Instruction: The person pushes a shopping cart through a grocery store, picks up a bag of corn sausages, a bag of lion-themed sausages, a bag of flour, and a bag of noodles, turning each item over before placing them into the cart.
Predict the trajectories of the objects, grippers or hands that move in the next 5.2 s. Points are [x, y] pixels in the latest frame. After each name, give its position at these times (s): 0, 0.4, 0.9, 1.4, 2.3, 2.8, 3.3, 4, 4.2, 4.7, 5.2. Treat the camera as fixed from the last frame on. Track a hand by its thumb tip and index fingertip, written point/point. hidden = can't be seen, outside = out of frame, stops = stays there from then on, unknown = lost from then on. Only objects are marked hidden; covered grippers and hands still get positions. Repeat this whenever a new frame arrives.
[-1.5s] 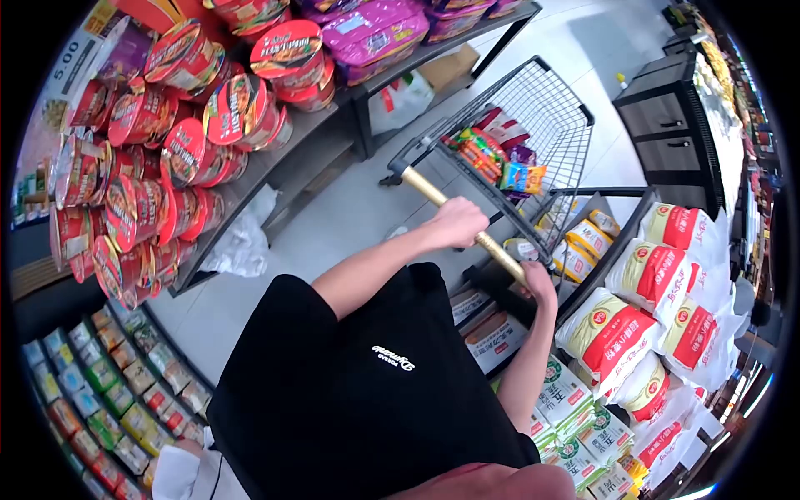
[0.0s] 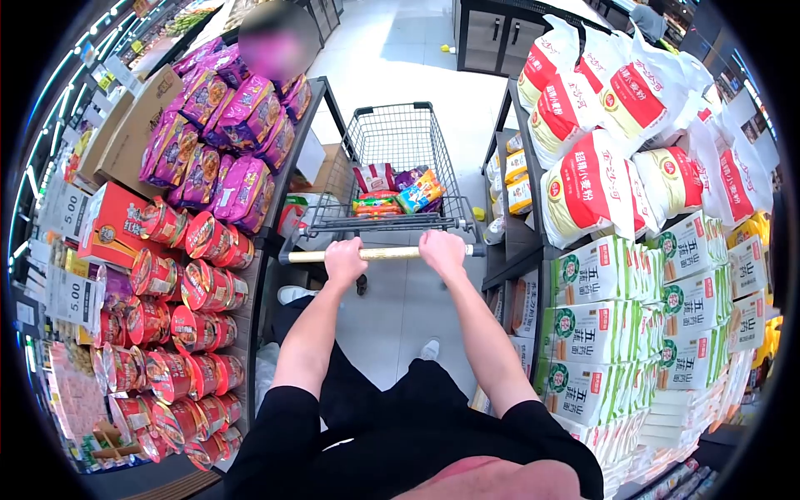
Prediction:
metal shopping cart: [391, 182] [402, 190] [405, 206] [402, 207] stops
green and white noodle bag: [590, 271] [590, 271] [590, 271] [592, 270] [588, 226] [442, 270] [431, 286] [502, 305] [507, 304] [505, 301] [502, 299]
left hand: [360, 256]/[359, 251] [362, 264]/[361, 260] [366, 277]/[358, 271] [363, 277]/[360, 273] [355, 266]/[355, 252] [403, 305]/[425, 279] [395, 280]/[419, 283] [460, 344]/[468, 295] [460, 342]/[470, 294] [449, 346]/[466, 291] [459, 347]/[464, 295]
right hand: [426, 235]/[432, 245] [427, 246]/[433, 252] [436, 287]/[438, 263] [617, 278]/[623, 277] [632, 222]/[633, 225] [483, 213]/[487, 217] [493, 291]/[446, 275] [559, 345]/[527, 301] [563, 357]/[528, 305] [531, 354]/[515, 305] [525, 347]/[510, 302]

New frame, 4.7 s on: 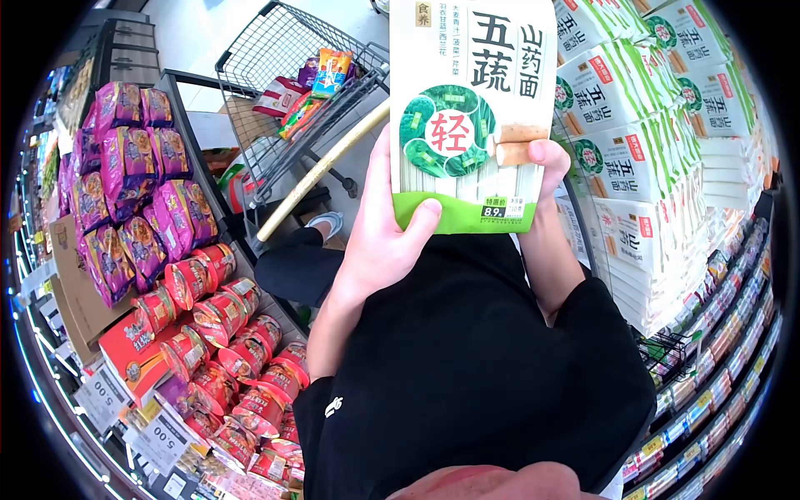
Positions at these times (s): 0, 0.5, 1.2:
green and white noodle bag: [470, 102] [465, 101] [453, 93]
left hand: [430, 202]/[401, 121] [446, 194]/[406, 127] [449, 177]/[404, 118]
right hand: [545, 150]/[480, 98] [530, 144]/[472, 98] [521, 127]/[465, 88]

